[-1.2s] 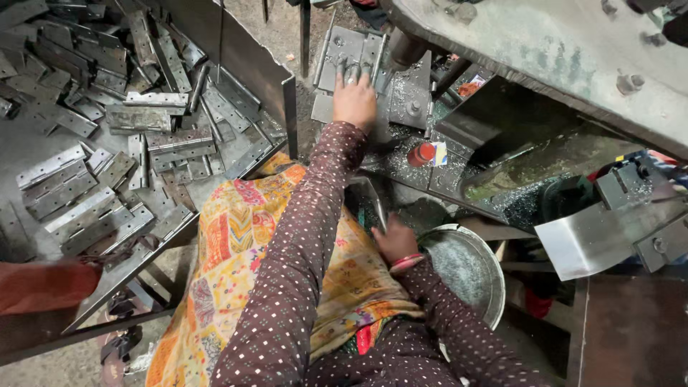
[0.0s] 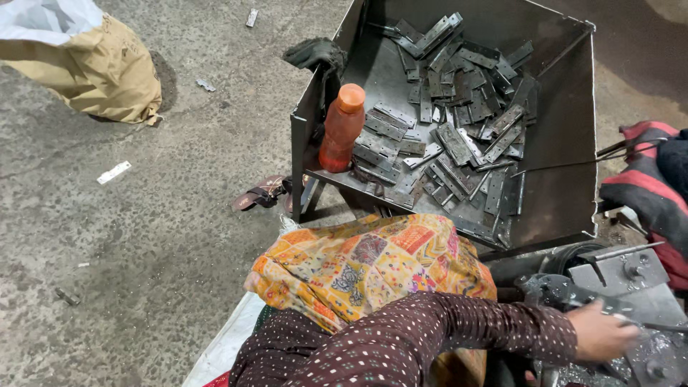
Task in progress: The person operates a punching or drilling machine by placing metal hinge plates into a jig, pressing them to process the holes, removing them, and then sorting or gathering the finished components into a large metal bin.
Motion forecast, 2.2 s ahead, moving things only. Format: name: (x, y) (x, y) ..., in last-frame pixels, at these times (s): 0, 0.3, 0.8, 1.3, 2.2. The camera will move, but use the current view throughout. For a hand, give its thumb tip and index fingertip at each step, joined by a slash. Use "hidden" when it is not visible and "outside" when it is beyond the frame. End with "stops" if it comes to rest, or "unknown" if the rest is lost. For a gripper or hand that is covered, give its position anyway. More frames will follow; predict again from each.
metal lever handle: (545, 382) outside (541, 360) (538, 353) (517, 353)
steel hinge plate: (615, 312) (598, 304) (642, 305) (637, 300) (642, 292)
left hand: (626, 353)/(641, 343) (597, 341)/(606, 324) (618, 317)/(622, 310) (613, 311)/(619, 302) (618, 310)/(622, 298)

